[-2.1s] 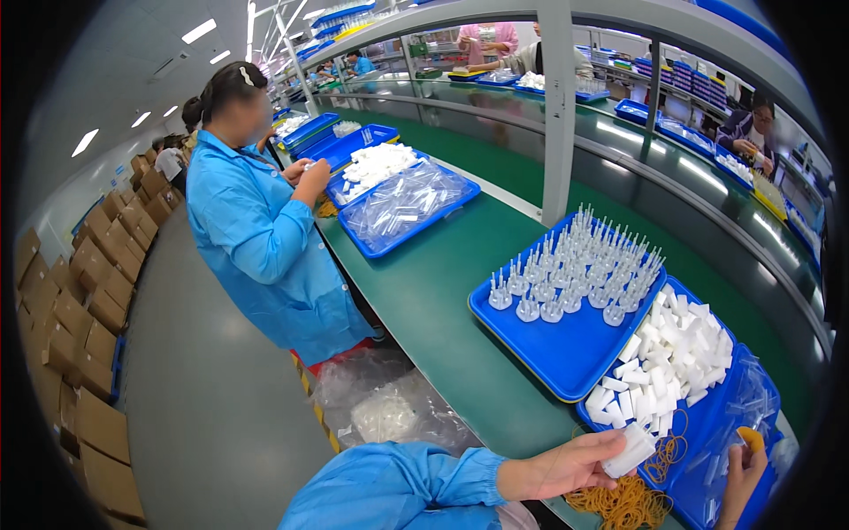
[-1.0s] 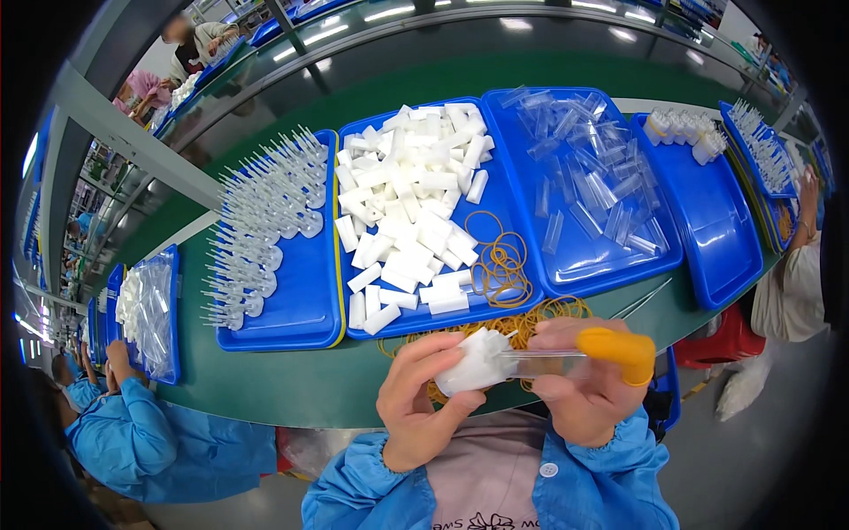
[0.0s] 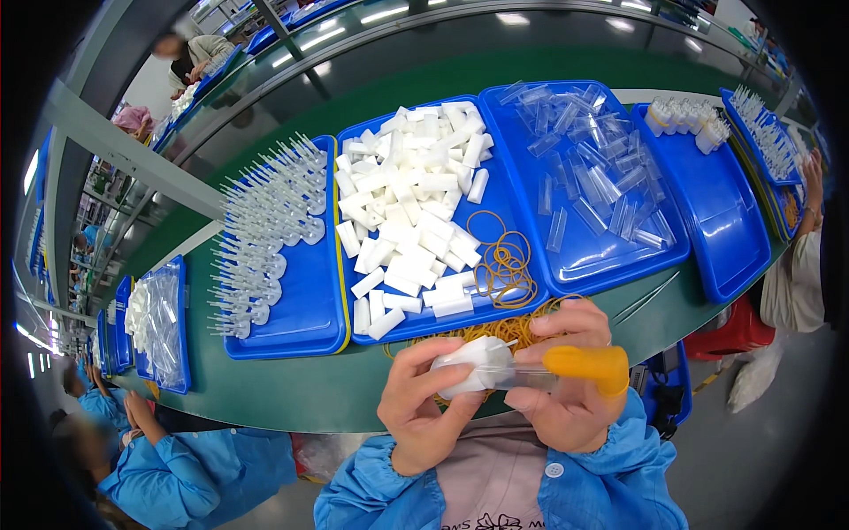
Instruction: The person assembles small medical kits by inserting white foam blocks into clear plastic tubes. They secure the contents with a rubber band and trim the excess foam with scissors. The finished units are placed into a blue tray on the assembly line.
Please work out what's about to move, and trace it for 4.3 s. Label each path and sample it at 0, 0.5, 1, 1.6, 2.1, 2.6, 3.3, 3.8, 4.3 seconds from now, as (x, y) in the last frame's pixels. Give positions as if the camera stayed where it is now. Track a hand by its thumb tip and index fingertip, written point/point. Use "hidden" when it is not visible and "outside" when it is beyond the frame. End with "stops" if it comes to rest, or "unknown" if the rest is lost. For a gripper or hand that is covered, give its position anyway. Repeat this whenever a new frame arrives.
white foam block assembly on pronged base: (474, 367) (486, 360) (483, 367) (476, 353) (468, 339) (498, 340) (508, 353) (509, 354) (492, 347)
clear plastic sleeve: (515, 378) (508, 358) (499, 378) hidden hidden hidden hidden hidden hidden
clear plastic sleeve: hidden hidden hidden hidden (599, 241) (566, 299) (560, 313) (554, 330) (524, 347)
left hand: (480, 391)/(465, 367) (471, 392)/(450, 332) (467, 404)/(450, 360) (456, 384)/(439, 346) (448, 372)/(425, 314) (476, 378)/(467, 324) (492, 390)/(487, 339) (491, 386)/(489, 341) (475, 384)/(458, 339)
right hand: (498, 398)/(535, 353) (531, 353)/(556, 301) (527, 371)/(536, 348) (588, 234)/(600, 217) (614, 249)/(607, 227) (586, 295)/(593, 247) (572, 317)/(583, 267) (567, 337)/(576, 291) (554, 337)/(561, 309)

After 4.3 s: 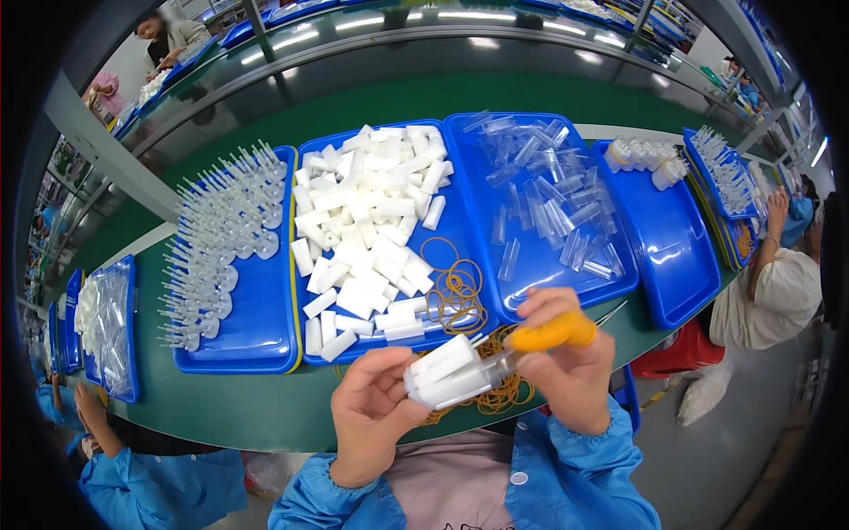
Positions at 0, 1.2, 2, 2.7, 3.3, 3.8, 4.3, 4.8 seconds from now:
white foam block assembly on pronged base: (447, 374) (424, 360) (458, 369) (455, 369) (402, 388) (413, 409) (386, 365) (393, 370)
clear plastic sleeve: hidden (541, 277) (520, 317) (500, 334) (461, 384) hidden hidden hidden
left hand: (431, 409)/(414, 365) (407, 396)/(382, 342) (447, 411)/(421, 373) (445, 406)/(430, 359) (386, 404)/(376, 366) (397, 447)/(383, 397) (360, 396)/(346, 351) (372, 396)/(360, 351)
right hand: (510, 365)/(517, 339) (548, 265)/(555, 230) (515, 324)/(538, 277) (501, 345)/(513, 302) (477, 391)/(485, 366) (453, 430)/(460, 404) (500, 245)/(491, 214) (498, 270)/(486, 244)

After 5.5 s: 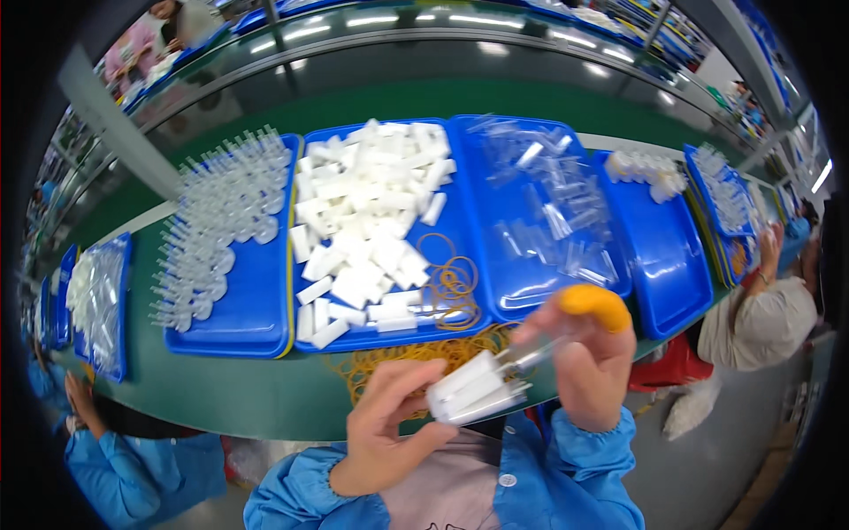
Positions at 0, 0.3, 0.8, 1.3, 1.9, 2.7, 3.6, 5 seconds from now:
white foam block assembly on pronged base: (471, 390) (474, 386) (476, 378) (474, 369) (456, 362) (433, 345) (438, 361) (451, 360)
clear plastic sleeve: (533, 355) (553, 340) (539, 345) (514, 346) (501, 348) hidden hidden hidden
clear plastic sleeve: hidden hidden hidden hidden hidden hidden (499, 332) (442, 308)
left hand: (459, 432)/(437, 363) (461, 428)/(447, 363) (464, 420)/(456, 366) (462, 413)/(463, 371) (432, 396)/(421, 347) (409, 380)/(399, 335) (425, 401)/(404, 357) (461, 405)/(453, 324)
right hand: (556, 357)/(562, 294) (569, 349)/(584, 288) (542, 347)/(556, 305) (517, 333)/(531, 320) (521, 347)/(526, 319) (506, 264)/(508, 233) (507, 343)/(510, 251) (443, 406)/(432, 297)

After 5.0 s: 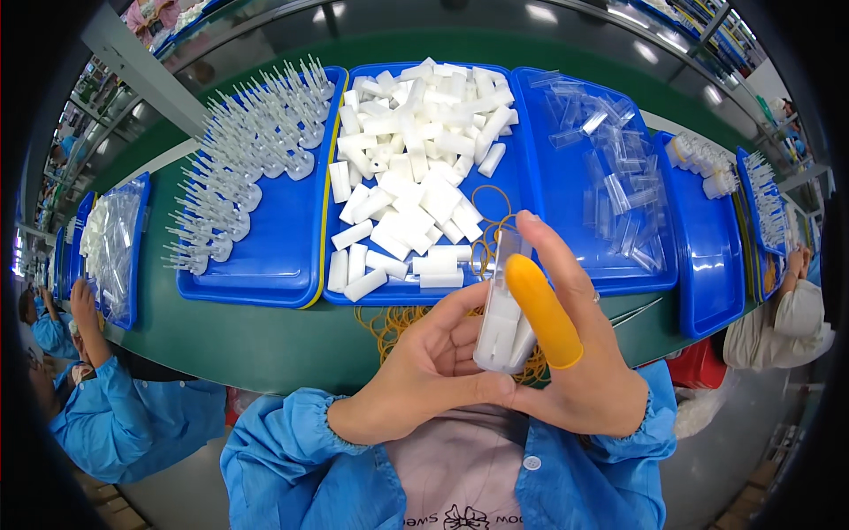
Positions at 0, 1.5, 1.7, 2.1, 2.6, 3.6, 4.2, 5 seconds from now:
white foam block assembly on pronged base: (505, 331) (388, 348) (394, 342) (390, 338) (394, 334) (374, 334) (432, 343) (466, 320)
yellow rubber band: (491, 204) (491, 204) (491, 204) (491, 204) hidden hidden hidden (466, 318)
left hand: (509, 383)/(506, 290) (422, 371)/(434, 329) (428, 367)/(434, 315) (434, 360)/(429, 313) (446, 356)/(426, 270) (347, 341)/(375, 292) (443, 355)/(400, 258) (459, 373)/(414, 251)
right hand: (486, 382)/(506, 258) (506, 182)/(516, 180) (507, 183)/(518, 181) (506, 178)/(512, 171) (498, 185)/(508, 177) (462, 426)/(463, 408) (451, 375)/(427, 333) (483, 377)/(487, 248)

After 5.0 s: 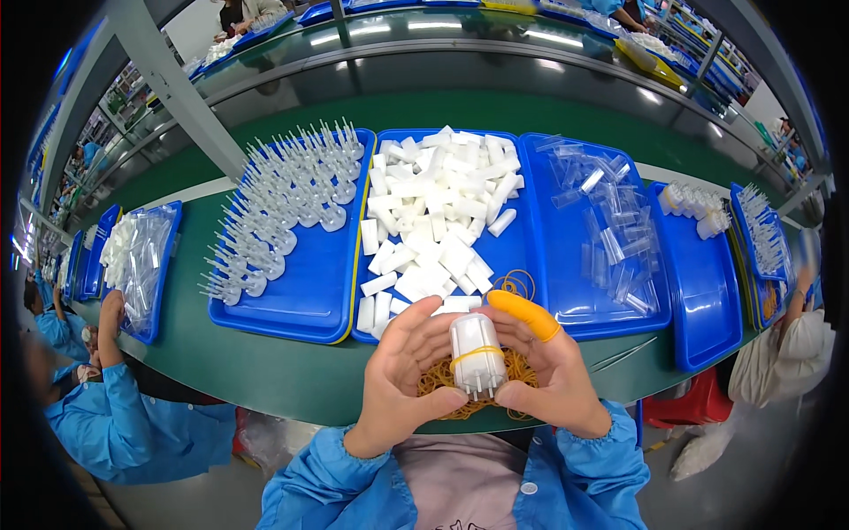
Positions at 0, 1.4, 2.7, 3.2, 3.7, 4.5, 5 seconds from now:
white foam block assembly on pronged base: (476, 354) (477, 351) (461, 359) (459, 375) (431, 365) (456, 384) (481, 393)
yellow rubber band: (476, 354) (478, 348) (463, 355) (442, 362) (420, 369) (451, 387) (473, 404)
metal tweezers: (624, 354) (624, 354) (624, 354) (624, 354) (621, 355) (640, 372) (592, 358)
left hand: (469, 397)/(435, 297) (468, 375)/(433, 285) (429, 322)/(487, 326) (469, 366)/(497, 349) (437, 379)/(459, 313) (433, 367)/(488, 347) (508, 419)/(504, 359)
right hand: (490, 399)/(495, 296) (483, 394)/(504, 295) (464, 410)/(479, 316) (462, 410)/(468, 347) (624, 372)/(631, 354) (622, 369)/(621, 363) (550, 379)/(549, 358)

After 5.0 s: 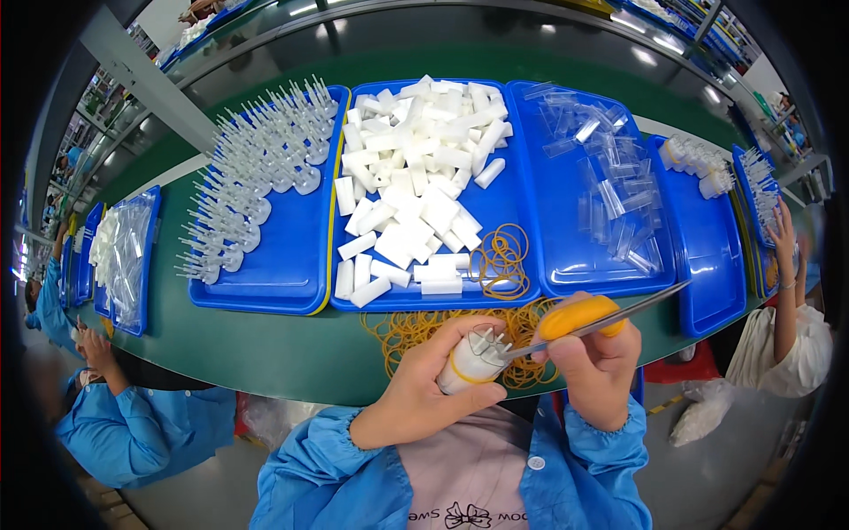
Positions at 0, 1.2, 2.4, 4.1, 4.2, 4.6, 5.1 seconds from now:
metal tweezers: (594, 322) (573, 318) (585, 308) (588, 283) (588, 284) (563, 284) (592, 284)
left hand: (502, 392)/(495, 324) (493, 371)/(492, 309) (497, 404)/(501, 334) (475, 386)/(491, 326) (472, 384)/(491, 322) (467, 374)/(490, 327) (451, 334)/(503, 331)
right hand: (547, 348)/(545, 323) (535, 339)/(527, 319) (543, 329)/(536, 314) (553, 312)/(540, 294) (551, 313)/(538, 295) (531, 325)/(516, 315) (547, 320)/(532, 304)

